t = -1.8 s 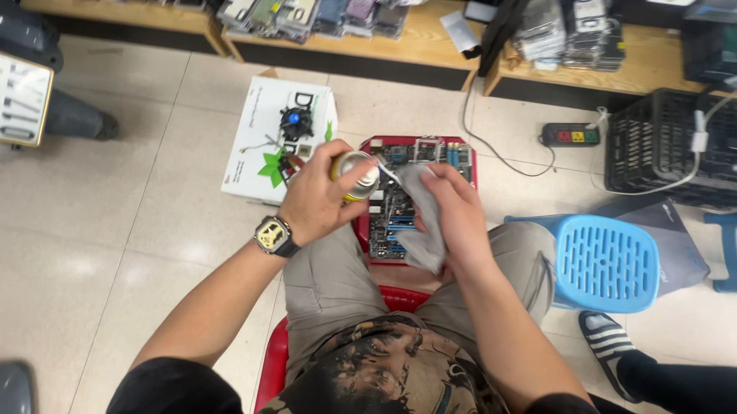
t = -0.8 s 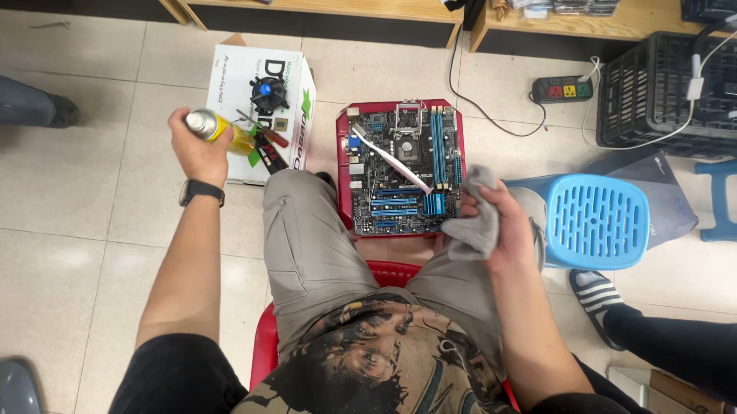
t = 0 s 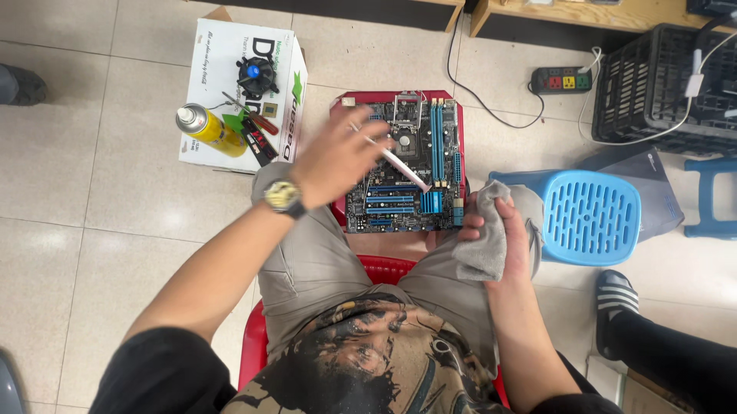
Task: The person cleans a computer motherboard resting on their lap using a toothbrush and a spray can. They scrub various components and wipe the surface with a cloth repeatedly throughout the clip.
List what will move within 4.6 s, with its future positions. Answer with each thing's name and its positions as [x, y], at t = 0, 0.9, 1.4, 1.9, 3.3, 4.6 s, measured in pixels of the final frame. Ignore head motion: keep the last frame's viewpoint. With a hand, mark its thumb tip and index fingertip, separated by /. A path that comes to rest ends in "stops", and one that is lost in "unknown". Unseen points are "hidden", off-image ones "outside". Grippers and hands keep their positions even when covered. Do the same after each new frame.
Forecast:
grey cloth: [486, 233] [470, 239] [399, 174] [396, 171] [405, 172] [442, 223]
white toothbrush: [394, 159] [375, 118] [363, 129] stops
left hand: [379, 158]/[390, 139] [383, 147]/[384, 133] [367, 187]/[370, 156] [368, 185]/[378, 152] [369, 186]/[381, 153] [367, 185]/[385, 156]
right hand: [496, 203]/[496, 198] [481, 210]/[478, 193] [408, 197]/[389, 188] [406, 185]/[393, 176] [420, 183]/[396, 176] [445, 245]/[431, 220]

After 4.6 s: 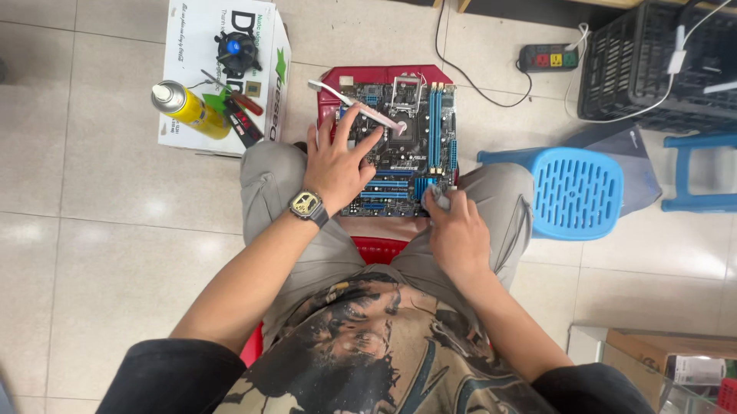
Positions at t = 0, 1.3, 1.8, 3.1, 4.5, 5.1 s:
grey cloth: [439, 200] [444, 201] [442, 201] [440, 199] [444, 187] [515, 223]
left hand: [362, 163]/[380, 133] [365, 164]/[381, 134] [364, 162]/[382, 131] [362, 163]/[380, 132] [366, 162]/[384, 132] [405, 183]/[391, 131]
right hand: [441, 222]/[428, 197] [439, 224]/[429, 200] [442, 223]/[429, 198] [443, 222]/[429, 198] [439, 217]/[432, 187] [533, 204]/[527, 193]

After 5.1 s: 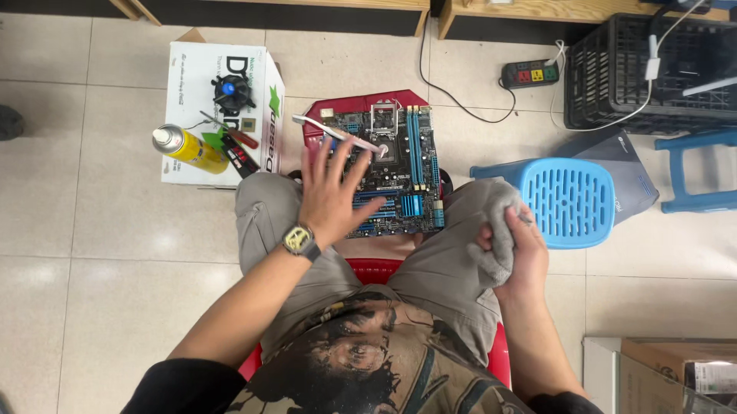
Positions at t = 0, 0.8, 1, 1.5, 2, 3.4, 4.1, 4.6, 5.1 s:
yellow spray can: [191, 151] [191, 151] [191, 151] [191, 151] [191, 151] [191, 151] [191, 151] [191, 151] [181, 123]
grey cloth: [497, 231] [434, 203] [419, 200] [420, 203] [418, 202] [561, 209] stops
white toothbrush: [340, 135] [340, 135] [340, 135] [340, 135] [340, 135] [329, 133] [312, 150] [389, 230] [415, 209]
left hand: [388, 199]/[371, 151] [393, 232]/[398, 186] [393, 231]/[398, 185] [394, 229]/[400, 182] [395, 229]/[401, 181] [328, 151]/[320, 143] [277, 140]/[287, 137] [196, 149]/[126, 129] [205, 132]/[151, 102]
right hand: [512, 211]/[506, 201] [429, 219]/[422, 202] [416, 231]/[409, 202] [410, 228]/[411, 201] [409, 219]/[417, 194] [587, 203]/[584, 204] [483, 190]/[504, 167] [399, 254]/[395, 239] [412, 241]/[414, 211]

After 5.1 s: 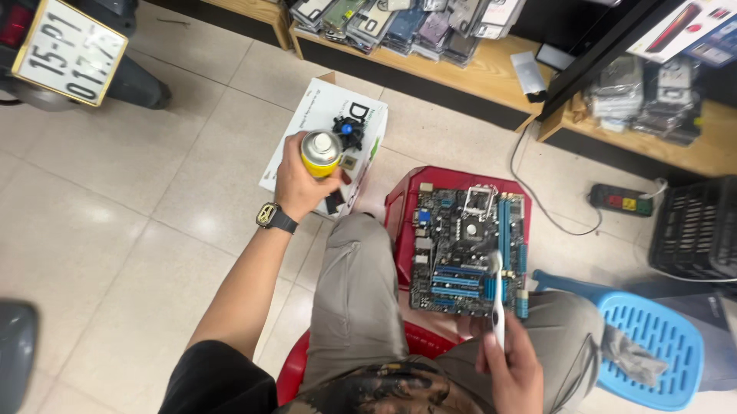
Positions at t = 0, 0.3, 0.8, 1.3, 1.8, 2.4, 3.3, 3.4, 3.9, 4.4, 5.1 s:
yellow spray can: [321, 158] [388, 218] [448, 237] [443, 234] [434, 226] [414, 201] [297, 172] stops
white toothbrush: [497, 305] [458, 241] [480, 252] [474, 243] [472, 241] [478, 243] [498, 315] [499, 318] [489, 321] [487, 310] [488, 301]
left hand: [336, 171]/[309, 136] [414, 240]/[404, 169] [470, 248]/[486, 194] [466, 244]/[481, 195] [460, 236]/[473, 190] [442, 206]/[443, 155] [312, 170]/[284, 152] [315, 170]/[287, 149] [348, 191]/[313, 159] [451, 316]/[459, 275] [454, 309]/[458, 266]
right hand: [489, 337]/[497, 308] [456, 300]/[476, 246] [505, 303]/[508, 259] [493, 295]/[497, 255] [492, 296]/[498, 254] [499, 293]/[499, 253] [510, 358]/[509, 329] [507, 359]/[508, 329] [492, 365]/[493, 331] [483, 359]/[490, 327] [479, 359]/[486, 326]

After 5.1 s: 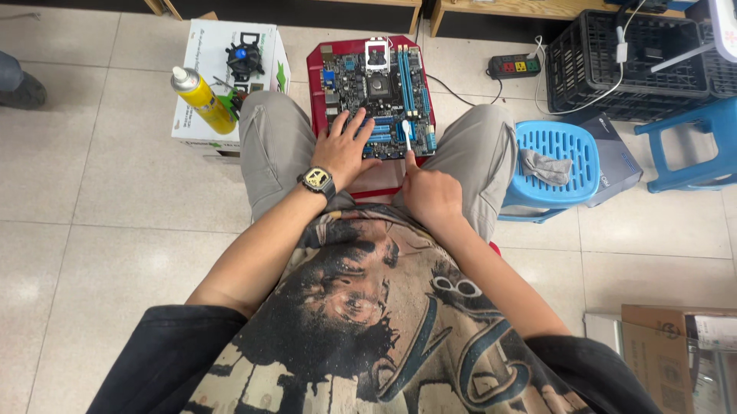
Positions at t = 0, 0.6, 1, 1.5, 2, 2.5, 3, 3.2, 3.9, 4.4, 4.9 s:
white toothbrush: [409, 148] [409, 156] [405, 151] [397, 144] [396, 148] [399, 146] [405, 145] [402, 147] [419, 155] [423, 162] [425, 151]
black and blue computer motherboard: [379, 105] [376, 106] [373, 100] [363, 98] [363, 94] [370, 103] stops
left hand: [381, 162]/[371, 122] [377, 163]/[368, 124] [372, 157]/[365, 118] [371, 152]/[357, 117] [371, 154]/[357, 116] [374, 162]/[362, 122] stops
right hand: [409, 182]/[408, 157] [407, 190]/[410, 167] [408, 185]/[409, 160] [401, 176]/[398, 151] [402, 183]/[398, 156] [404, 178]/[399, 156] [404, 180]/[406, 153] [401, 182]/[401, 155] [420, 188]/[416, 165] [426, 195]/[422, 174] [429, 178]/[430, 157]

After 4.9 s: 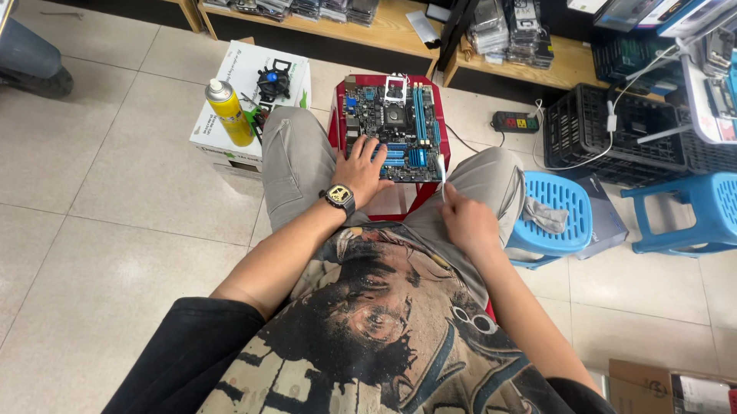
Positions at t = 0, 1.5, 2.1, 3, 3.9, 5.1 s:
white toothbrush: [443, 182] [422, 185] [417, 169] [422, 180] [432, 169] [432, 173]
right hand: [445, 207]/[447, 188] [422, 220]/[422, 195] [418, 199]/[417, 177] [421, 213]/[421, 188] [427, 198]/[433, 179] [433, 196]/[437, 177]

